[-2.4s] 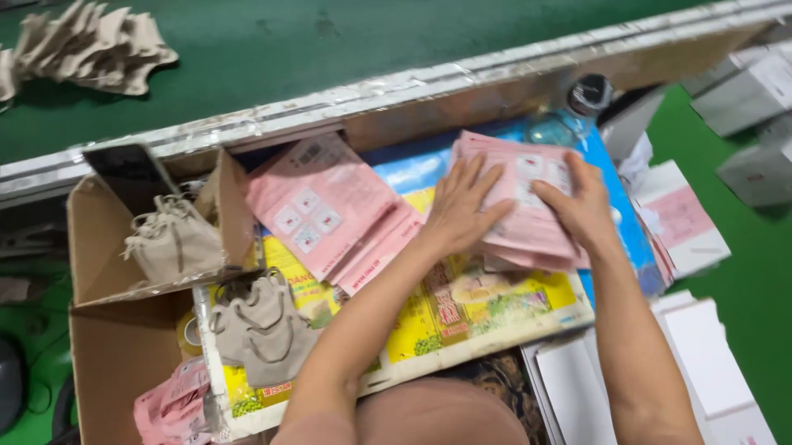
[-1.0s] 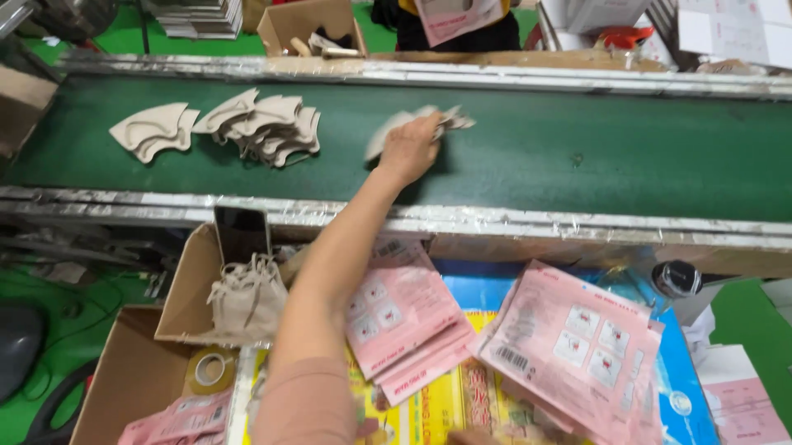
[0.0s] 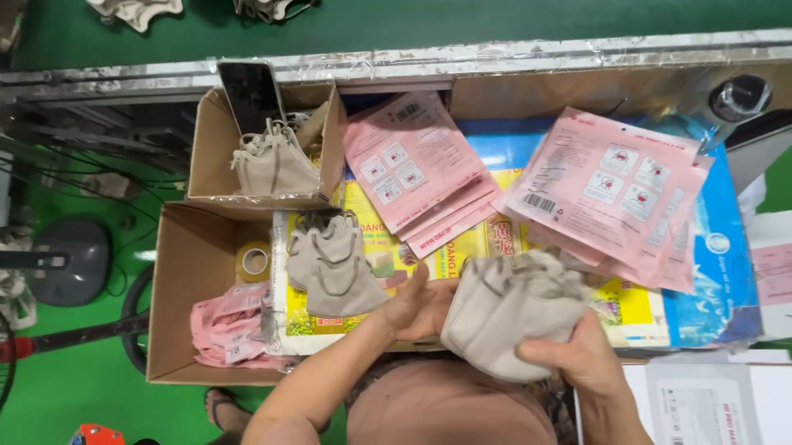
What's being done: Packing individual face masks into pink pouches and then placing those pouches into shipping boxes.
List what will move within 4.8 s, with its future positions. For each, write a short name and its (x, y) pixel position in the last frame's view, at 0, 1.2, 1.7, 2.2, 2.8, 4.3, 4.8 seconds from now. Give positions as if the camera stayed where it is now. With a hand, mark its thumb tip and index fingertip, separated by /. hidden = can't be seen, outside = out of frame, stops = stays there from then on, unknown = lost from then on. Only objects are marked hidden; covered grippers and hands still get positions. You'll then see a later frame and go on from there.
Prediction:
stack of beige face masks: (514, 315) (506, 328) (525, 367) (531, 286) (508, 335) (519, 229) (531, 267)
pink mask pouch: (408, 158) (408, 158) (408, 158) (408, 158) (408, 158) (434, 184) (453, 198)
left hand: (409, 272)/(474, 253) (489, 328)/(490, 285) (499, 359)/(532, 342) (469, 314)/(508, 302) (498, 344)/(516, 293) (449, 232)/(447, 232) (482, 243)/(477, 230)
right hand: (526, 347)/(528, 281) (516, 330)/(530, 296) (523, 359)/(530, 305) (523, 315)/(529, 285) (511, 327)/(526, 283) (497, 263)/(506, 232) (516, 283)/(502, 262)

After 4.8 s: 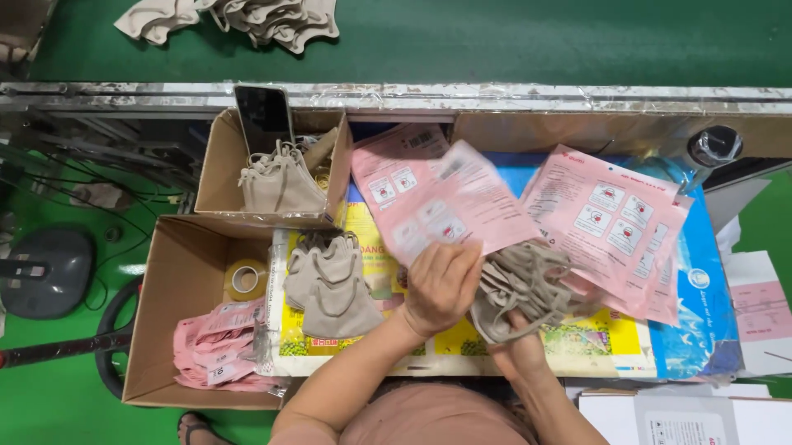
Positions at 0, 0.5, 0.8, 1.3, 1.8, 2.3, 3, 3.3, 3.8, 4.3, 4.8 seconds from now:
stack of beige face masks: (522, 287) (546, 330) (540, 331) hidden hidden hidden hidden hidden hidden hidden hidden
pink mask pouch: (455, 213) (509, 241) (505, 282) (517, 375) (548, 365) (589, 318) (592, 196) stops
white cardboard shipping box: (691, 420) (691, 420) (691, 420) (691, 420) (691, 420) (691, 420) (691, 420) (691, 420) outside outside outside
left hand: (479, 258)/(475, 245) (492, 305)/(486, 281) (512, 351)/(509, 325) (562, 367)/(551, 343) (565, 349)/(547, 337) (547, 301)/(552, 246) (552, 178)/(549, 154) outside/(710, 435) outside outside outside
right hand: (508, 302)/(494, 282) (530, 306)/(524, 286) (503, 337)/(511, 308) (507, 367)/(501, 340) (558, 366)/(567, 368) (656, 364)/(650, 367) (647, 359)/(679, 346) outside outside outside outside

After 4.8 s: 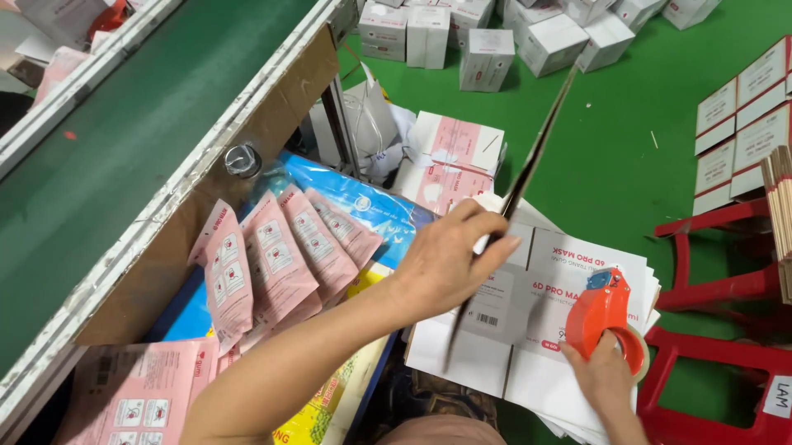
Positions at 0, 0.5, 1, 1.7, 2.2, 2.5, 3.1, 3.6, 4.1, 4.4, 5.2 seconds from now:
white cardboard shipping box: (510, 222) (554, 239) (577, 270) (524, 278) (537, 267) (549, 262) (562, 256) (561, 277) (562, 283) (561, 270) (556, 273)
orange tape dispenser: (604, 321) (626, 350) (626, 350) (626, 350) (626, 350) (626, 350) (633, 345) (676, 260) (624, 282) (634, 275) (634, 276)
left hand: (512, 245)/(503, 231) (513, 260)/(523, 224) (463, 254)/(507, 223) (484, 302)/(488, 277) (543, 185)/(509, 187) (533, 197)/(497, 195) (538, 196)/(499, 199) (541, 212)/(502, 217) (543, 209)/(504, 214) (536, 168)/(515, 159) (521, 155)/(514, 173)
right hand: (565, 349)/(606, 335) (580, 200)/(601, 142) (686, 300)/(681, 245) (536, 311)/(532, 268) (580, 305)/(581, 270) (559, 320)/(555, 306) (585, 350)/(612, 335) (710, 328)/(700, 274) (682, 335)/(675, 312) (693, 326)/(676, 294) (688, 323)/(680, 286)

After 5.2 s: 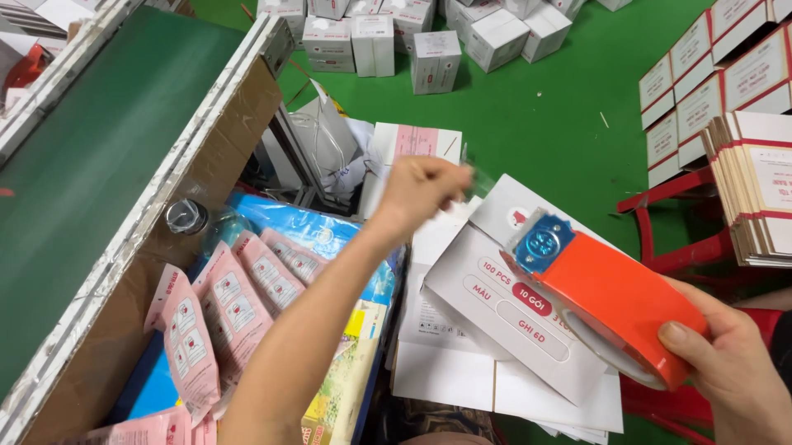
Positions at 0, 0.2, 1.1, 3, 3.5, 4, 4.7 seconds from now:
white cardboard shipping box: (526, 290) (526, 290) (545, 280) (470, 252) hidden hidden hidden
orange tape dispenser: (600, 297) (594, 295) (691, 355) hidden hidden hidden hidden
left hand: (474, 178)/(470, 196) (450, 173)/(448, 187) (504, 219)/(472, 231) outside outside outside outside
right hand: (659, 322)/(647, 283) (641, 309)/(637, 270) (734, 375)/(702, 334) (490, 241)/(471, 224) unknown

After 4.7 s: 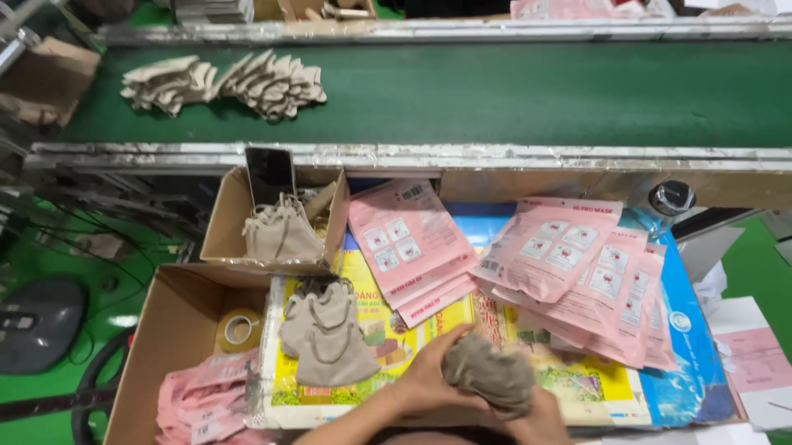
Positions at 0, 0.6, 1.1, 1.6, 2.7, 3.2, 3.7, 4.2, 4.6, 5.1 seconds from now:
stack of beige face masks: (489, 373) (506, 394) (501, 376) (498, 375) (591, 427) (548, 400) (519, 385) (516, 408) (502, 375) (474, 354)
left hand: (479, 401)/(465, 323) (473, 401)/(489, 359) (474, 385)/(481, 366) (474, 386)/(479, 339) (444, 322)/(507, 370) (467, 407)/(492, 314) (500, 404)/(495, 361) (489, 417)/(517, 397) (473, 395)/(491, 385) (426, 275)/(424, 273)
right hand: (493, 405)/(508, 363) (513, 414)/(534, 364) (511, 399)/(539, 344) (492, 399)/(527, 341) outside/(577, 402) (559, 434)/(588, 365) (510, 405)/(537, 360) (510, 416)/(527, 364) (489, 398)/(483, 362) (476, 372)/(480, 351)

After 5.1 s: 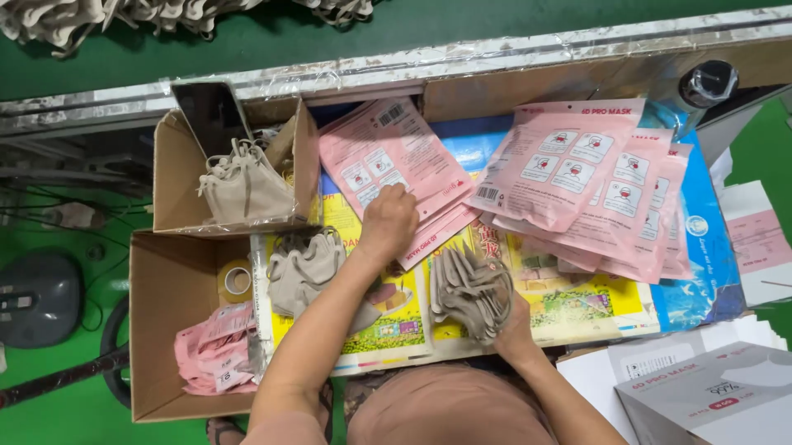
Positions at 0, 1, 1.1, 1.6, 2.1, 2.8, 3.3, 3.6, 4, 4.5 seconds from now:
stack of beige face masks: (471, 290) (507, 331) (510, 328) hidden hidden hidden hidden hidden hidden hidden
pink mask pouch: (387, 161) (472, 241) (486, 267) (535, 360) (556, 340) (570, 359) (573, 374) (569, 372) (550, 348) (564, 354)
left hand: (412, 212)/(409, 210) (478, 305)/(467, 284) (500, 322)/(485, 295) (535, 359)/(538, 298) (551, 334)/(552, 317) (577, 365)/(580, 353) (569, 383)/(574, 371) (572, 375)/(583, 366) (549, 349)/(562, 334) (553, 348)/(560, 336)
right hand: (476, 304)/(479, 282) (500, 300)/(495, 286) (501, 317)/(501, 291) (516, 372)/(503, 324) (563, 348)/(576, 312) (559, 366)/(570, 347) (572, 380)/(573, 368) (570, 377)/(574, 363) (582, 359)/(587, 341) (591, 366)/(595, 353)

